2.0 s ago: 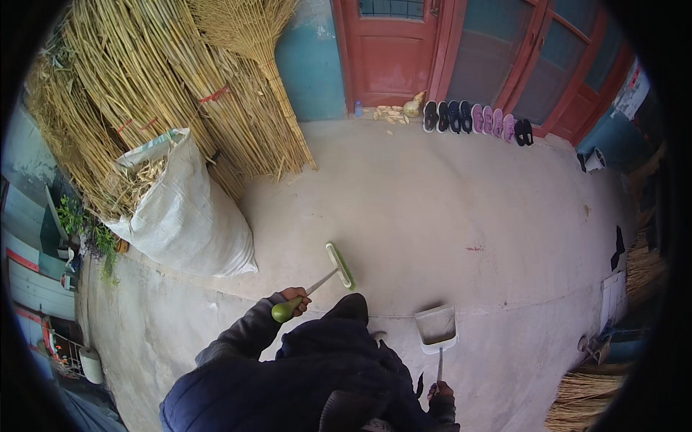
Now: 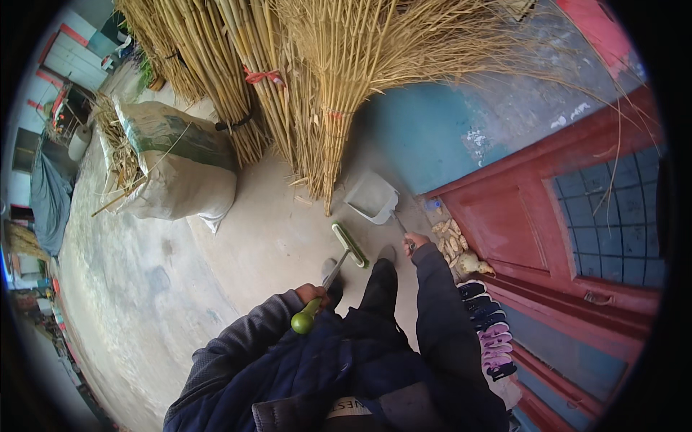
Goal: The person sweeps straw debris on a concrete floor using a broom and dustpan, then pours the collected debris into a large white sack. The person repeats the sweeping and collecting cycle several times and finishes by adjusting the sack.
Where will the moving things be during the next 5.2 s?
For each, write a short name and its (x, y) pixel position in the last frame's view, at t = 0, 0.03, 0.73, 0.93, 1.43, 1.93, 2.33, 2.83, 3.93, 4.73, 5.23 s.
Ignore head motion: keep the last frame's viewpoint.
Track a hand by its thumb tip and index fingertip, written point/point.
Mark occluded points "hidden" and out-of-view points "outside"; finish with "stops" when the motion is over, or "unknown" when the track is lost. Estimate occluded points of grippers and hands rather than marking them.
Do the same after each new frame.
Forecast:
green-handled broom: (335, 270) (338, 268) (363, 241) (368, 226) (397, 195) (415, 171) (409, 176) (409, 177) hidden hidden hidden
gray long-handled dustpan: (373, 199) (373, 196) (366, 175) (366, 175) (366, 175) (366, 175) (366, 175) (366, 175) hidden hidden hidden
large white woven sack: (173, 164) (173, 164) (173, 164) (173, 164) (173, 164) (173, 164) (173, 164) (173, 164) (173, 164) (176, 148) (180, 144)
dry straw debris: (119, 151) (119, 151) (119, 151) (119, 151) (119, 151) (119, 151) (119, 151) (119, 151) (119, 151) (119, 151) (125, 166)
left hand: (324, 301)/(326, 304) (328, 298)/(331, 301) (373, 266)/(371, 267) (381, 243)/(379, 242) (407, 196)/(414, 207) (342, 276)/(343, 285) (339, 276)/(341, 285) (318, 315)/(321, 322) (239, 315)/(245, 319) (112, 196)/(115, 205) (115, 210)/(117, 212)
right hand: (408, 238)/(406, 244) (408, 231)/(407, 237) (424, 187)/(420, 190) (403, 220)/(402, 204) (427, 193)/(431, 186) (448, 139)/(449, 146) (437, 154)/(446, 152) (430, 265)/(428, 267) (139, 150)/(148, 142) (121, 164)/(125, 158) (108, 153)/(112, 156)

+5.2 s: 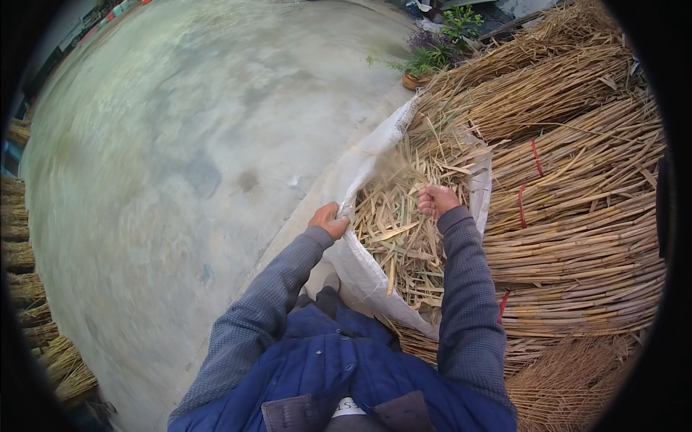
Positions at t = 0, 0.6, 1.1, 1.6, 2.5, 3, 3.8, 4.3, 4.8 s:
large white woven sack: (409, 221) (406, 221) (401, 220) (399, 221) (403, 216) (402, 220) (401, 220) (406, 207) (401, 207)
dry straw debris: (409, 216) (415, 205) (404, 208) (416, 206) (407, 204) (409, 205) (407, 210) (409, 190) (406, 185)
left hand: (343, 219)/(338, 217) (348, 223)/(343, 218) (330, 212)/(332, 209) (338, 208)/(340, 207) (324, 188)/(326, 187) (323, 197)/(324, 196) (322, 195)/(322, 194) (329, 199)/(324, 195) (306, 188)/(304, 185)
right hand: (428, 186)/(424, 194) (386, 168)/(391, 166) (406, 208)/(408, 208) (440, 212)/(442, 203) (505, 226)/(506, 223) (411, 230)/(420, 190) (416, 237)/(408, 210) (364, 227)/(374, 226) (378, 185)/(382, 189)

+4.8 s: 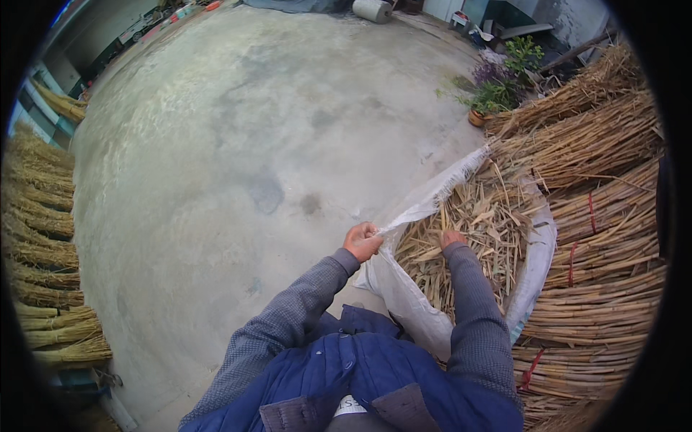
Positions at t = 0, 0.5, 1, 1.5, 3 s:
large white woven sack: (462, 257) (468, 255) (451, 231) (451, 231) hidden
dry straw debris: (470, 240) (475, 244) (450, 255) (450, 255) hidden
left hand: (379, 240)/(378, 237) (392, 251)/(393, 244) (375, 238)/(372, 234) (219, 271)/(222, 288) (176, 124)/(177, 128)
right hand: (444, 236)/(447, 239) (438, 240)/(442, 240) (459, 174)/(467, 153) (317, 177)/(329, 180) (253, 68)/(263, 76)

